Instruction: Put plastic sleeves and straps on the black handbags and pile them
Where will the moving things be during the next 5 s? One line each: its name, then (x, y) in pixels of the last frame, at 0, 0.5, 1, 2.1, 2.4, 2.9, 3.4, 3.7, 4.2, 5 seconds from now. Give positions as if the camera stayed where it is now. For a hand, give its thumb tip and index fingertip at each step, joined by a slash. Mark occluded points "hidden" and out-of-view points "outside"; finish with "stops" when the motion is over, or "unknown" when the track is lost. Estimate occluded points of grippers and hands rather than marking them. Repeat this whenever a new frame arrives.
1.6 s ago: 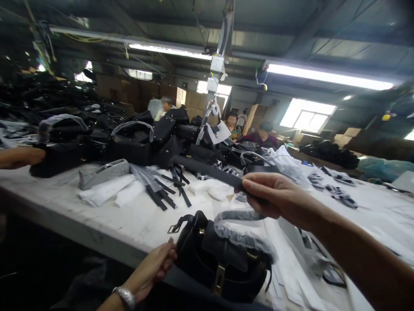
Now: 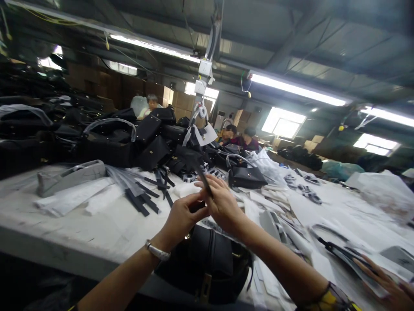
left hand: (213, 207)/(210, 203) (224, 220)/(224, 209) (223, 222)/(224, 205) (220, 218)/(218, 204) (221, 216)/(218, 207) (217, 214)/(216, 201) (218, 217)/(218, 202) (218, 219)/(217, 207) (205, 224)/(205, 207) (208, 223)/(206, 211)
right hand: (202, 191)/(192, 187) (270, 189)/(258, 186) (246, 210)/(234, 209) (228, 210)/(221, 208) (218, 216)/(213, 211) (221, 204)/(214, 204) (218, 205)/(213, 207) (213, 217)/(209, 223) (282, 171)/(277, 169) (222, 207)/(231, 221)

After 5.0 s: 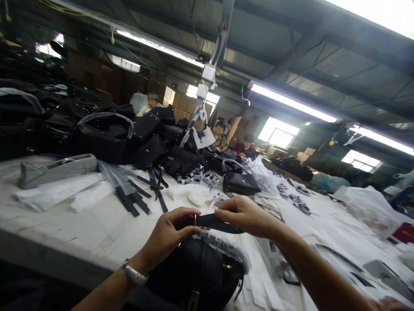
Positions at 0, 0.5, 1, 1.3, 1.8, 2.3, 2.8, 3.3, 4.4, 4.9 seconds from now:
black handbag with plastic-wrapped strap: (197, 272) (197, 271) (195, 268) (194, 263) (194, 268) (193, 271) (191, 275) (191, 276) (188, 274) (188, 280)
left hand: (200, 227)/(199, 215) (187, 219)/(185, 210) (178, 229)/(172, 206) (181, 219)/(178, 208) (182, 239)/(184, 222) (182, 237)/(182, 226) (182, 245)/(184, 232) (182, 240)/(182, 229) (181, 240)/(181, 226) (171, 242)/(171, 234)
right hand: (216, 212)/(224, 226) (194, 228)/(194, 216) (200, 212)/(197, 211) (203, 217)/(201, 214) (191, 203)/(195, 211) (193, 224)/(202, 232) (188, 228)/(197, 236) (188, 228)/(194, 236) (176, 239)/(183, 231) (182, 244)/(175, 221)

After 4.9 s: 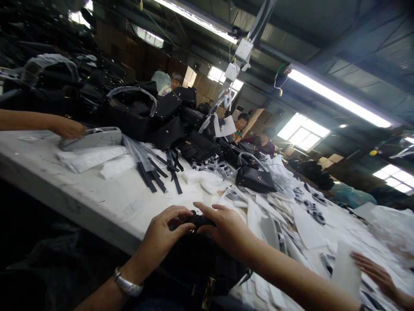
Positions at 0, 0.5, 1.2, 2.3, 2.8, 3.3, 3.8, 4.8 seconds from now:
black handbag with plastic-wrapped strap: (206, 263) (209, 265) (212, 255) (234, 273) (231, 266) (228, 264) (225, 264) (219, 267)
left hand: (191, 224)/(191, 217) (196, 221)/(195, 221) (131, 220)/(127, 219) (234, 223)/(221, 224) (231, 219)/(228, 202) (215, 204)/(217, 207) (214, 209)/(222, 211) (185, 234)/(186, 216)
right hand: (201, 228)/(196, 205) (202, 223)/(191, 209) (212, 220)/(208, 215) (248, 215)/(242, 213) (239, 218)/(236, 217) (238, 230)/(232, 229) (202, 216)/(195, 223) (242, 190)/(240, 192)

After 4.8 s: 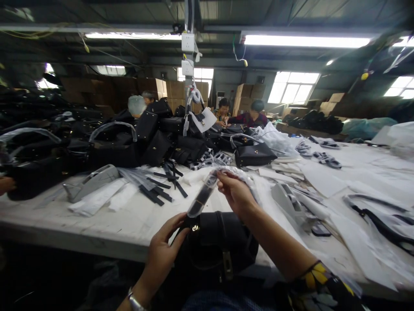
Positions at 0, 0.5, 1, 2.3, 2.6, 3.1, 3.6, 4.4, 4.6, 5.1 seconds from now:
black handbag with plastic-wrapped strap: (219, 244) (235, 226) (248, 220) (247, 220) (245, 219) (242, 218) (240, 217) (244, 222) (246, 222) (251, 230)
left hand: (186, 229)/(184, 215) (216, 221)/(213, 215) (239, 230)/(235, 226) (233, 226)/(230, 221) (232, 224)/(229, 219) (229, 223)/(227, 220) (230, 226)/(228, 225) (227, 196)/(229, 207) (244, 198)/(243, 199) (239, 217)/(240, 209)
right hand: (217, 173)/(218, 176) (220, 175)/(220, 169) (251, 218)/(247, 216) (240, 226)/(236, 223) (237, 225)/(234, 222) (235, 224)/(233, 221) (234, 228)/(235, 226) (232, 228)/(230, 227) (243, 214)/(239, 224) (257, 161)/(253, 162)

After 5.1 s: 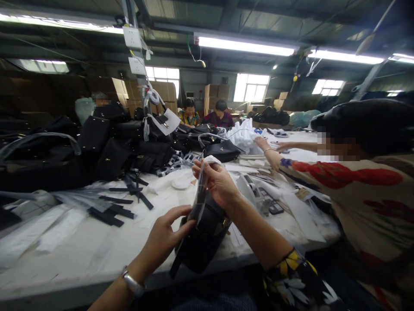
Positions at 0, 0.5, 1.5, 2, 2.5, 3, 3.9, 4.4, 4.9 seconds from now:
black handbag with plastic-wrapped strap: (203, 232) (204, 224) (203, 198) (196, 181) (194, 204) (190, 214) (195, 213) (197, 210) (195, 209)
short clear plastic sleeve: hidden hidden hidden hidden hidden hidden (142, 279) outside outside
left hand: (194, 221)/(196, 211) (193, 223)/(194, 216) (187, 165)/(190, 168) (175, 164)/(172, 177) (200, 178)/(203, 175) (116, 231)/(115, 232) (148, 247)/(149, 237) (160, 285)/(158, 267) (160, 287)/(157, 268)

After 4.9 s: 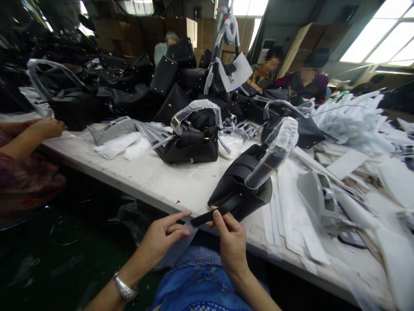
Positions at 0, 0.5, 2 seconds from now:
short clear plastic sleeve: (178, 248) (186, 240) (225, 200)
left hand: (190, 230)/(190, 213) (196, 223)/(197, 212) (215, 211)/(221, 206)
right hand: (215, 214)/(209, 224) (212, 214)/(206, 216) (228, 197)/(223, 211)

